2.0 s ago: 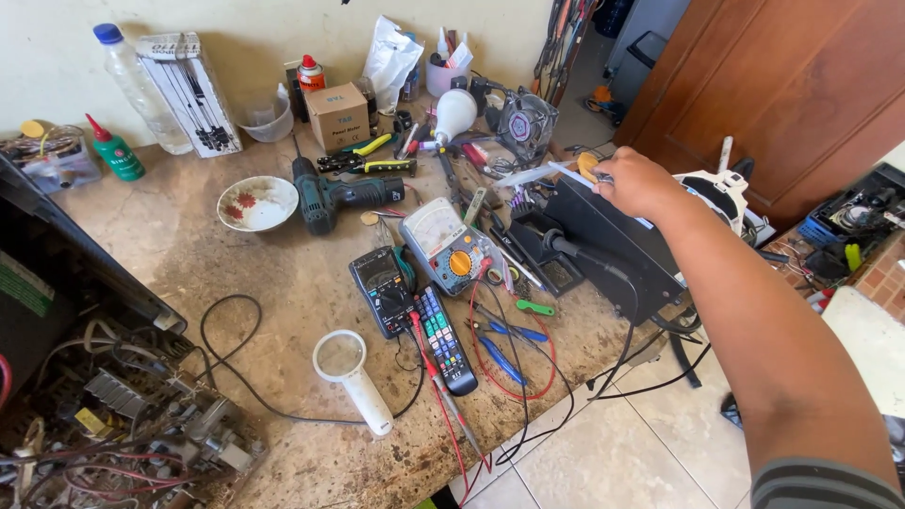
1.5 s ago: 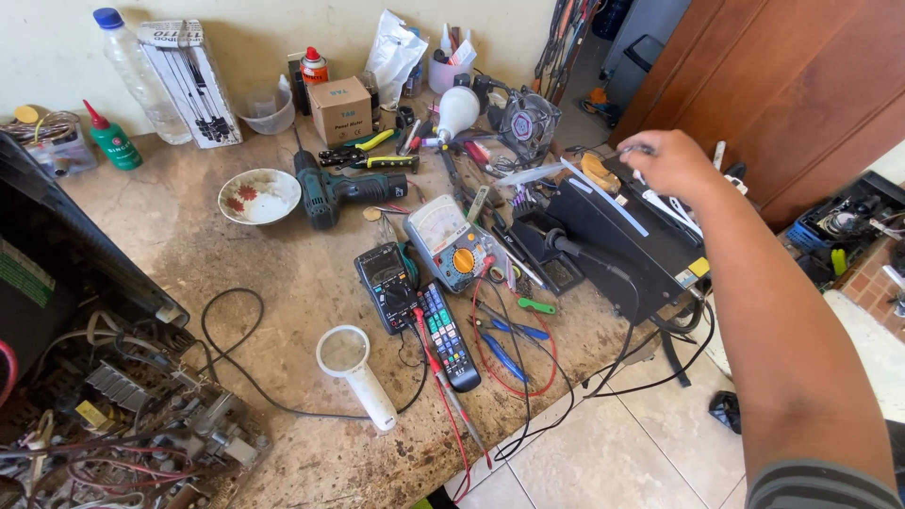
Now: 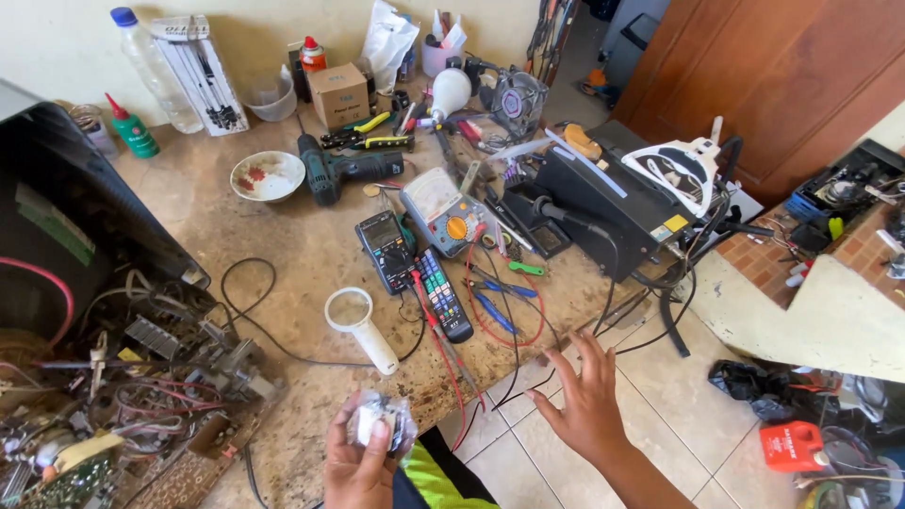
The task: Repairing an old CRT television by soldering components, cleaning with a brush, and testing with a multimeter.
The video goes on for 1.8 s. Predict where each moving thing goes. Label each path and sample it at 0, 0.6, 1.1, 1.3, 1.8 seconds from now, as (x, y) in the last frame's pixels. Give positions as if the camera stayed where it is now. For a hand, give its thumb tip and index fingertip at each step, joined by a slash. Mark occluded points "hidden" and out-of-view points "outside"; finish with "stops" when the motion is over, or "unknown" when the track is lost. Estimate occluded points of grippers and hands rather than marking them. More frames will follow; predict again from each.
small clear plastic bag of components: (380, 421) (416, 444) (430, 471) (427, 466) (407, 485)
left hand: (383, 426)/(364, 397) (427, 454)/(413, 417) (413, 454)/(427, 428) (417, 453)/(426, 435) (396, 458)/(383, 456)
right hand: (529, 388)/(546, 349) (444, 442)/(442, 410) (450, 481)/(441, 453) (455, 471)/(449, 439) outside/(406, 477)

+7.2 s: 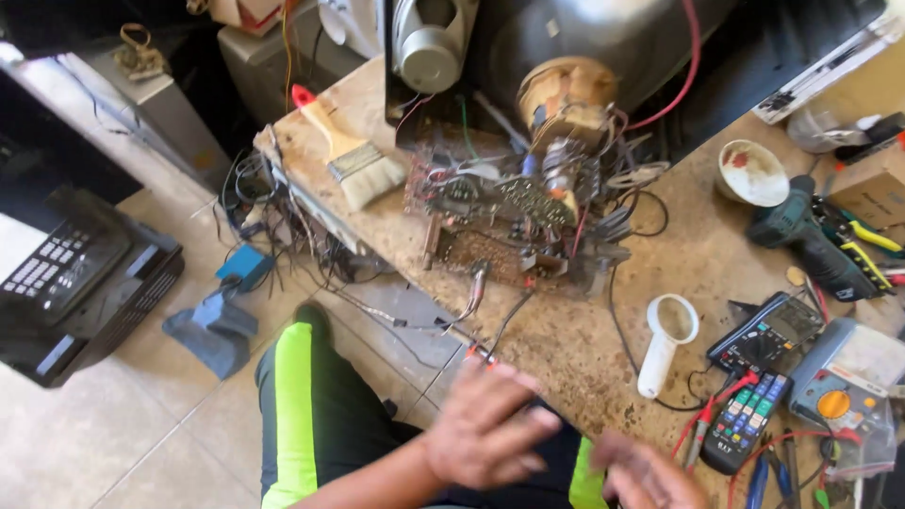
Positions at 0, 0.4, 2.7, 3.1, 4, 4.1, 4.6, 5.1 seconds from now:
open CRT television with circuit board: (573, 78) (573, 78) (575, 41) (575, 37) (564, 51) (591, 43) (601, 45) (574, 77)
grey power cord with plug: (445, 365) (445, 365) (606, 421) (592, 420) (586, 362) stops
antenna cable with metal connector: (400, 322) (400, 322) (400, 322) (400, 322) (400, 322) (400, 322) (400, 322) (375, 315)
left hand: (535, 467)/(547, 423) (311, 377)/(281, 352) outside outside outside (363, 24)/(360, 25) (412, 30)/(422, 36) (272, 104)/(254, 102)
right hand: (613, 458)/(617, 426) (622, 374)/(632, 352) (625, 341)/(627, 337) (620, 284)/(616, 277) (704, 109)/(708, 145) (703, 115)/(706, 148) (730, 134)/(730, 184) (726, 258)/(742, 242)

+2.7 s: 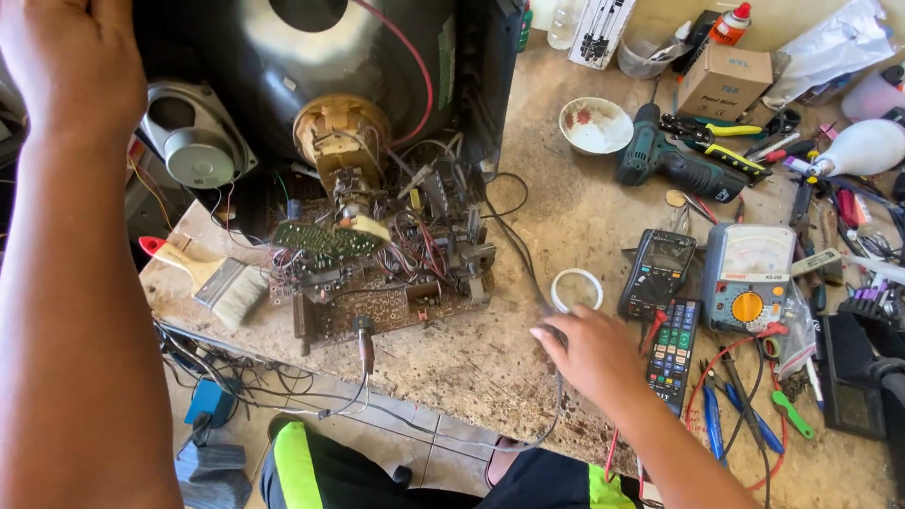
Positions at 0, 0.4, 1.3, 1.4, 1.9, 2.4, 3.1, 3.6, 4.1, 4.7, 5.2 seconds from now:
open CRT television with circuit board: (339, 106) (338, 102) (340, 114) (333, 111) (364, 97) (338, 138) stops
grey power cord with plug: (554, 417) (539, 424) (517, 368) (517, 368) (517, 368) (517, 368) (517, 368) (517, 368) (451, 465) (456, 465) (444, 468)
antenna cable with metal connector: (325, 413) (325, 413) (325, 413) (325, 413) (325, 413) (306, 410) (258, 411) (290, 374) (288, 316) (233, 353) (233, 353)
left hand: outside/(107, 30) outside/(101, 33) (52, 118)/(16, 93) (122, 183)/(139, 176) (211, 148)/(235, 143) (121, 263)/(110, 266) (85, 251)/(80, 226) (161, 241)/(152, 203) (147, 223)/(167, 199) (87, 419)/(75, 404) (243, 426)/(230, 415)
right hand: (543, 332)/(548, 325) (517, 281)/(514, 274) (495, 106)/(523, 131) (499, 111)/(526, 133) (537, 113)/(566, 152) (588, 222)/(599, 199) (539, 443)/(557, 401) outside/(456, 483) (500, 436)/(524, 431) (534, 386)/(539, 393) (556, 414)/(555, 385)

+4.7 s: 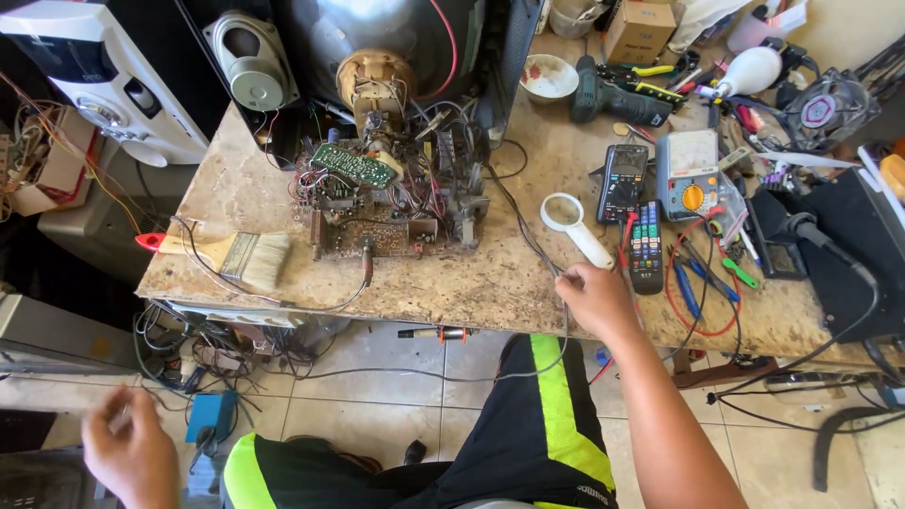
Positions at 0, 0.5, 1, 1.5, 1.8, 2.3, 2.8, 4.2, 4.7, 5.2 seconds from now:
grey power cord with plug: (495, 378) (483, 387) (504, 397) (485, 394) (478, 380) (450, 405) (466, 402) (502, 377) (494, 382) (490, 376)
left hand: (146, 401)/(128, 391) (289, 394)/(270, 389) (197, 328)/(200, 338) (107, 297)/(102, 288) (27, 328)/(44, 318) (146, 413)/(162, 388) (227, 372)/(277, 374) (246, 340)/(234, 339) (251, 343)/(217, 346) (248, 340)/(215, 344)
right hand: (556, 280)/(559, 289) (576, 302)/(568, 283) (646, 336)/(643, 313) (578, 358)/(583, 334) (578, 351)/(583, 331) (504, 381)/(498, 354) (501, 383)/(497, 358) (561, 337)/(563, 318) (576, 272)/(595, 250) (576, 230)/(578, 220)

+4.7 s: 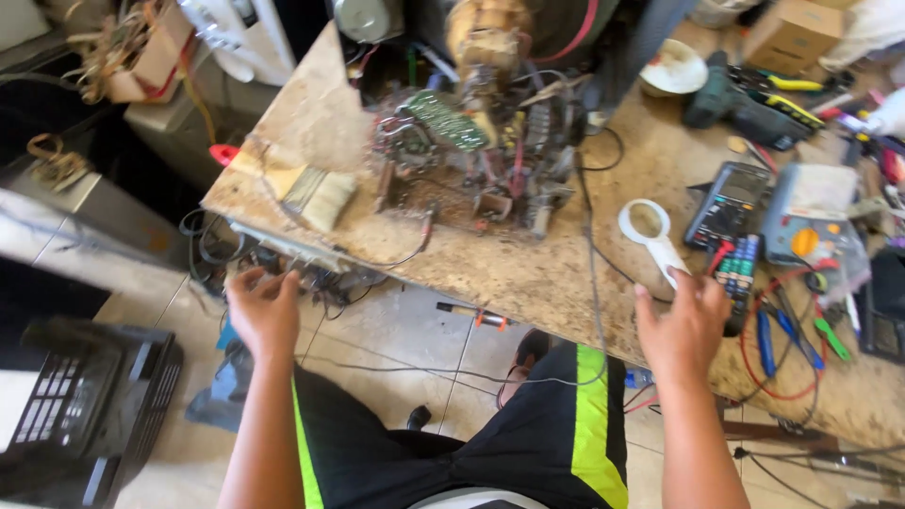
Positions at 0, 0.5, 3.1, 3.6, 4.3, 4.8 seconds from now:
grey power cord with plug: (523, 380) (536, 374) (583, 281) stops
right hand: (642, 291)/(670, 273) (655, 246)/(660, 236) unknown

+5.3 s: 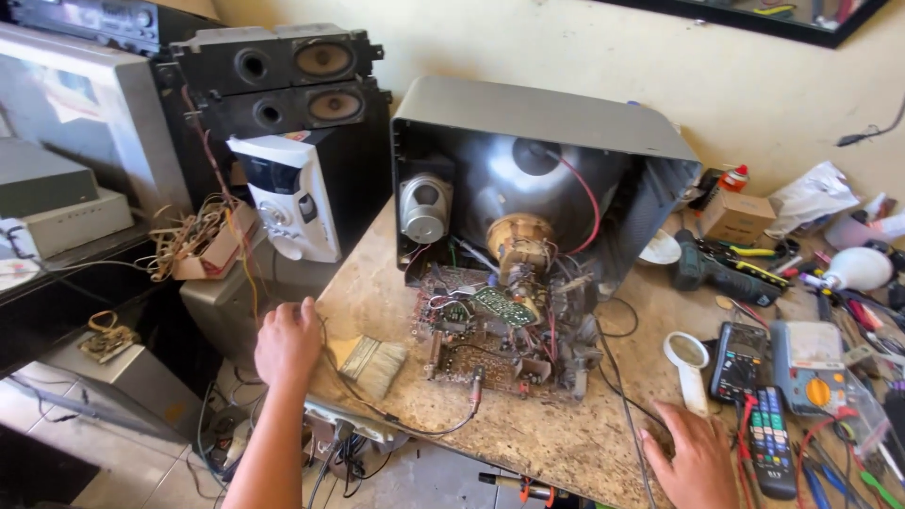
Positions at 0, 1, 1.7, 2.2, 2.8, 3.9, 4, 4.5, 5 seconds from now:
grey power cord with plug: (633, 438) (633, 438) (633, 438) (633, 438) (633, 438) (633, 438) (633, 438) (633, 438) outside
left hand: (308, 298)/(297, 312) (308, 306)/(299, 310) (308, 310)/(303, 316) (307, 311)/(303, 319) (310, 311)/(303, 319) (308, 310)/(302, 319) (308, 310)/(302, 319) (223, 415)/(221, 407) (314, 427)/(276, 400)

